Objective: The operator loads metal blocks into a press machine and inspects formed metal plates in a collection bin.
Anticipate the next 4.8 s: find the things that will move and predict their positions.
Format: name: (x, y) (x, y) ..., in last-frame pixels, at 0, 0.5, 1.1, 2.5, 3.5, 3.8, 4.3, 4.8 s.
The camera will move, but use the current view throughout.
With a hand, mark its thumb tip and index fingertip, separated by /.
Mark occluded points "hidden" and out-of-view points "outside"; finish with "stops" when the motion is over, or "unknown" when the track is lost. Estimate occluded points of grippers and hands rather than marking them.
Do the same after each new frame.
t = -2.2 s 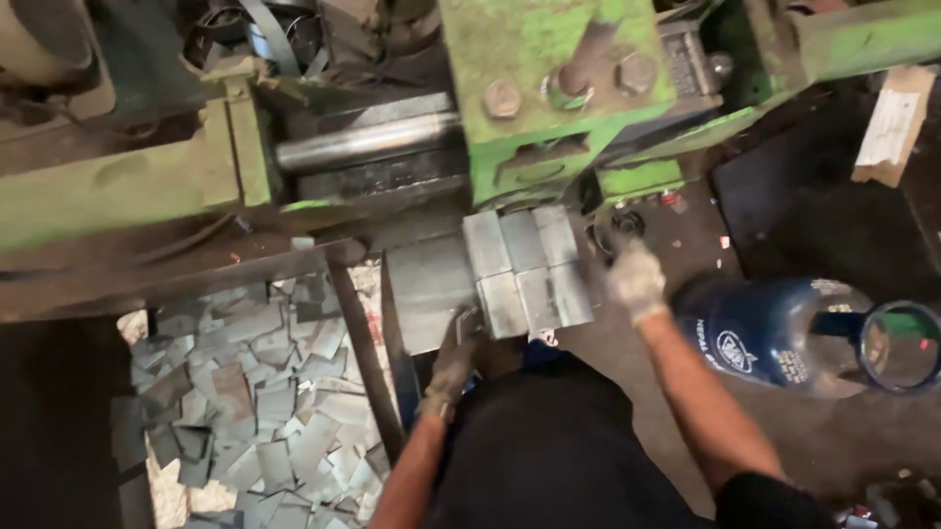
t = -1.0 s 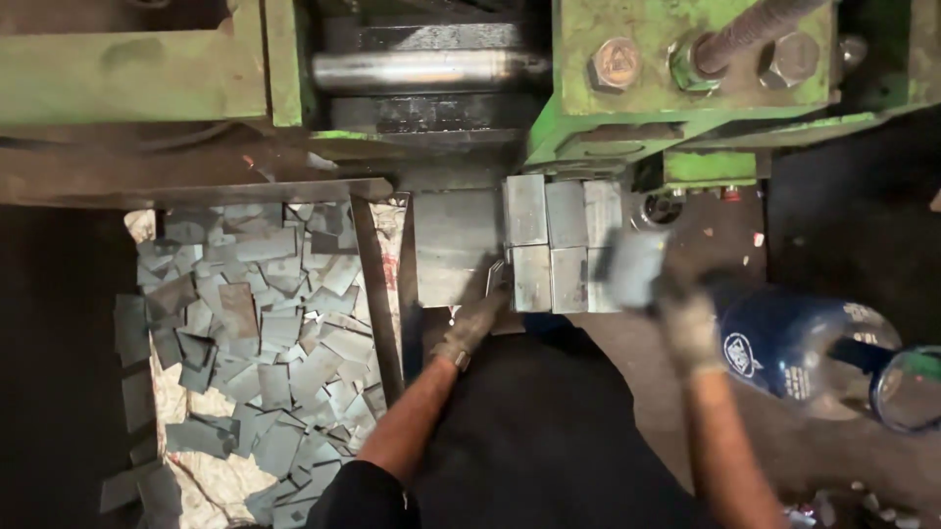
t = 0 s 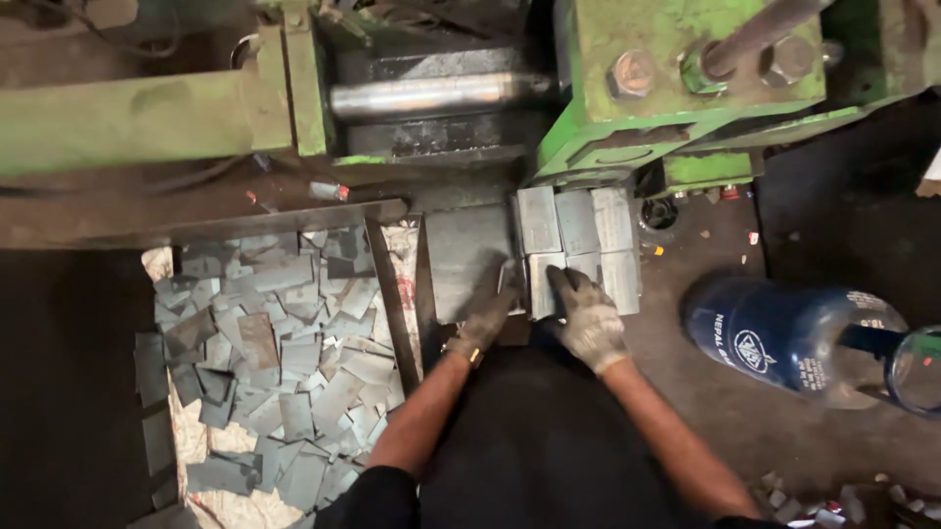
small stack of metal blanks: (504, 278) (513, 228) (679, 277) hidden hidden hidden hidden hidden
stamped grey metal plate: hidden hidden hidden (776, 45) (782, 22) (770, 30) (760, 51) hidden
left hand: (518, 290)/(511, 257) (522, 246)/(513, 212) (668, 270)/(664, 260) (634, 291)/(633, 265) (639, 277)/(638, 254) (646, 275)/(642, 253) (614, 304)/(608, 277) (570, 325)/(569, 303)
right hand: (555, 317)/(557, 267) (610, 296)/(635, 264) (687, 297)/(698, 217) (672, 89)/(649, 59) (791, 49)/outside (801, 55)/(812, 18) (699, 215)/(686, 211) (714, 202)/(703, 192)

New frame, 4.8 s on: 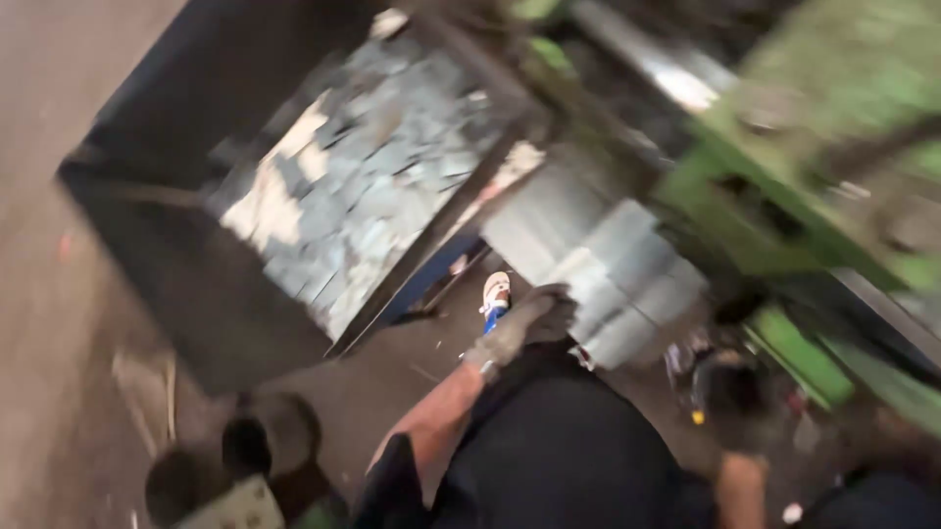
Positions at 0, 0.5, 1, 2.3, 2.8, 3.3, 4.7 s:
bunch of grey metal blanks: hidden hidden hidden (401, 171) (492, 249) (510, 253) (495, 160)
left hand: (542, 295)/(561, 289) (364, 240)/(361, 233) (399, 261)/(393, 244) (402, 201)/(410, 173) (421, 181)/(453, 172) (517, 258)/(549, 263) (500, 171)/(515, 161)
right hand: (769, 381)/(769, 363) (554, 259)/(559, 242) (403, 208)/(396, 176) (397, 177)/(405, 166) (500, 249)/(517, 235) (490, 289)/(523, 235) (634, 79)/(671, 50)

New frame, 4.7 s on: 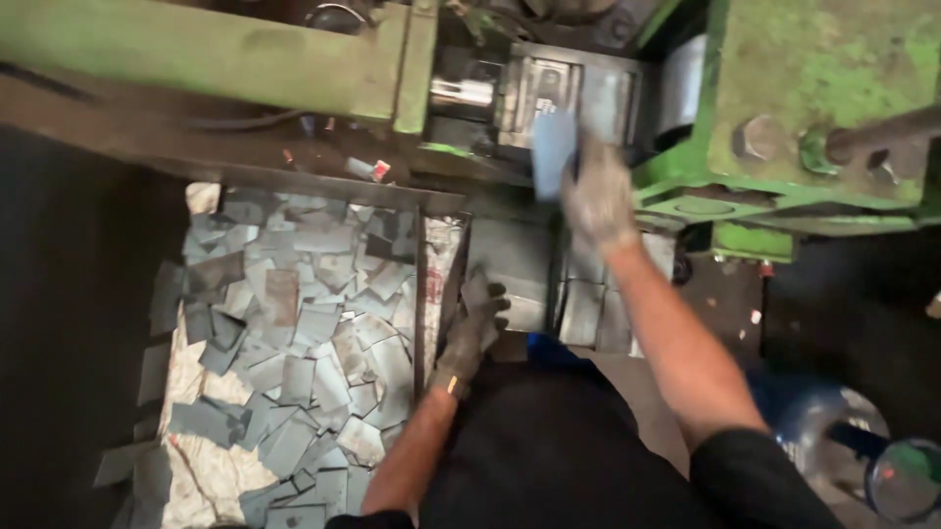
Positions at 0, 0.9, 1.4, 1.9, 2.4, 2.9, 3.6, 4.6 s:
stamped grey metal plate: (551, 153) (590, 258) (589, 250) stops
stamped grey metal plate: (601, 100) (601, 100) (601, 100) (549, 88) (588, 239) (677, 257) (668, 260) (668, 260)
stamped grey metal plate: hidden (614, 112) (614, 112) (614, 112) (614, 112) (614, 112) (614, 112) (651, 300)
bunch of grey metal blanks: (473, 291) (560, 263) (567, 270) (501, 286) (547, 269) (570, 255) (539, 268) (541, 287)
left hand: (492, 300)/(487, 277) (573, 278)/(562, 241) (570, 285)/(568, 245) (511, 304)/(508, 271) (555, 285)/(554, 242) (567, 273)/(569, 233) (542, 290)/(539, 248) (545, 306)/(544, 265)
right hand: (574, 165)/(589, 127) (607, 268)/(610, 247) (603, 258)/(609, 229) (524, 90)/(566, 68) (606, 246)/(613, 209) (649, 271)/(653, 253) (594, 256)/(610, 221) (649, 312)/(656, 305)

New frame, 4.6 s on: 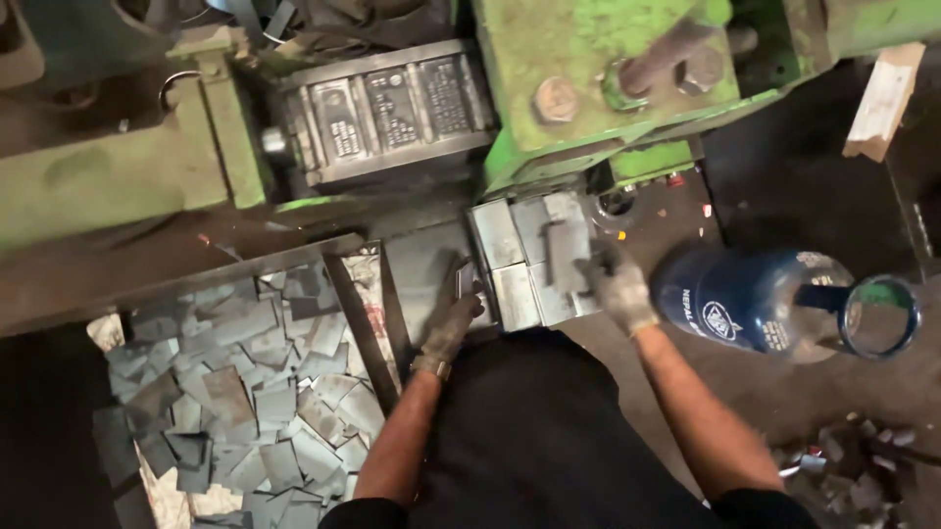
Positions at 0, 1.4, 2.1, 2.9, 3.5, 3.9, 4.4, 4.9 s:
stamped grey metal plate: (566, 256) (587, 270) stops
bunch of grey metal blanks: (465, 281) (439, 288) (348, 109) hidden hidden hidden hidden hidden
dark grey stamped plate: hidden hidden hidden (367, 107) (347, 108) stops
left hand: (474, 298)/(461, 257) (470, 322)/(473, 297) (382, 331)/(385, 301) (395, 312)/(402, 295) (396, 320)/(400, 307) (401, 331)/(409, 310) (445, 315)/(452, 295) (464, 356)/(481, 338)
right hand: (570, 267)/(578, 256) (459, 347)/(420, 274) (379, 158)/(334, 49) (472, 103)/(439, 52) (352, 119)/(335, 78) (365, 245)/(354, 220) (639, 231)/(642, 219) (642, 185)/(642, 171)

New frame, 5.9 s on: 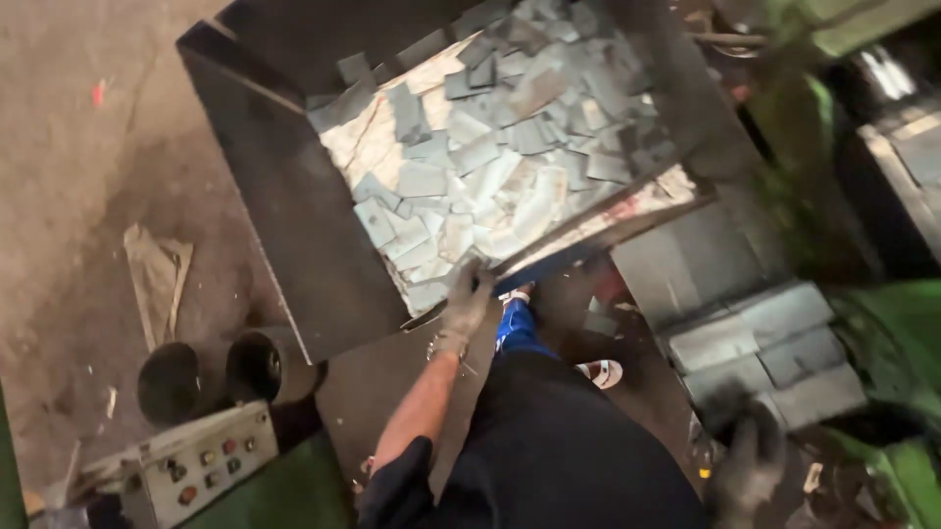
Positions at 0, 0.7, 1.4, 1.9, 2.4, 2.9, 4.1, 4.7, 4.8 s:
handful of grey metal blanks: hidden (522, 211) (532, 230) (560, 203) (548, 188) (593, 210) (644, 368) (649, 304) (648, 299)
stamped steel plate: hidden hidden hidden hidden hidden hidden outside (809, 410) (813, 411)
left hand: (490, 279)/(484, 262) (461, 262)/(440, 242) (510, 232)/(517, 217) (530, 211)/(540, 194) (496, 177)/(500, 174) (485, 148)/(477, 150) (639, 327)/(674, 342) (662, 267)/(679, 280) (660, 263)/(675, 275)
right hand: (734, 416)/(737, 410) (531, 237)/(519, 227) (540, 229)/(547, 208) (583, 192)/(594, 187) (557, 185)/(559, 181) (599, 233)/(615, 218) outside (835, 429)/(844, 443) (840, 423)/(851, 446)

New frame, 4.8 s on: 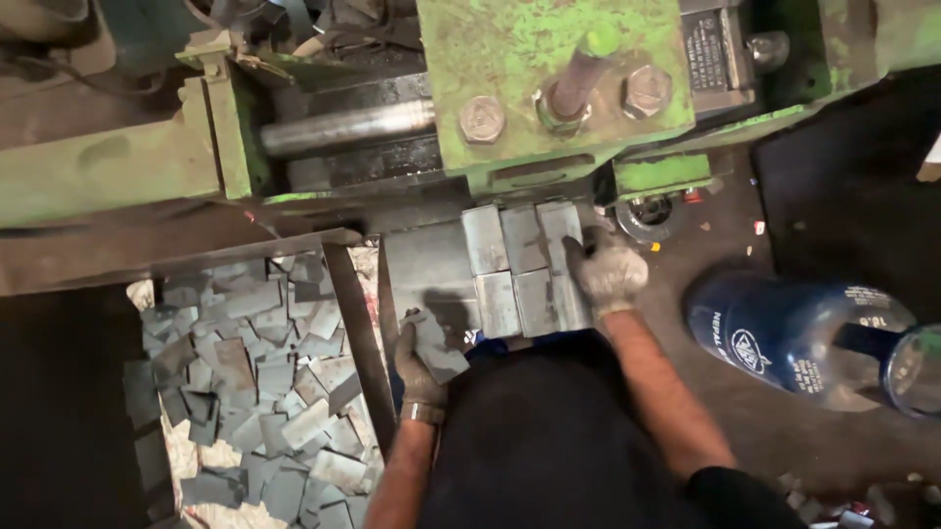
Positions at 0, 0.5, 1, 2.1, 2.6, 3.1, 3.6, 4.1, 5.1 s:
handful of grey metal blanks: (437, 342) (443, 336) (435, 322) (448, 249) (445, 252) (431, 262) (433, 263) (444, 252) (449, 250)
dark grey stamped plate: hidden hidden hidden hidden hidden hidden hidden (521, 267) (510, 228)
left hand: (406, 326)/(422, 311) (420, 310)/(434, 295) (409, 306)/(422, 292) (461, 254)/(444, 226) (451, 247)/(444, 228) (429, 266)/(425, 246) (439, 268)/(429, 245) (452, 256)/(439, 231) (464, 266)/(456, 230)
right hand: (566, 240)/(588, 233) (563, 266)/(586, 221) (694, 36)/(716, 7) (533, 258)/(547, 237) (549, 245)/(565, 217) (637, 62)/(646, 38) (702, 42)/(697, 20) (546, 283)/(547, 257) (507, 249)/(501, 218)

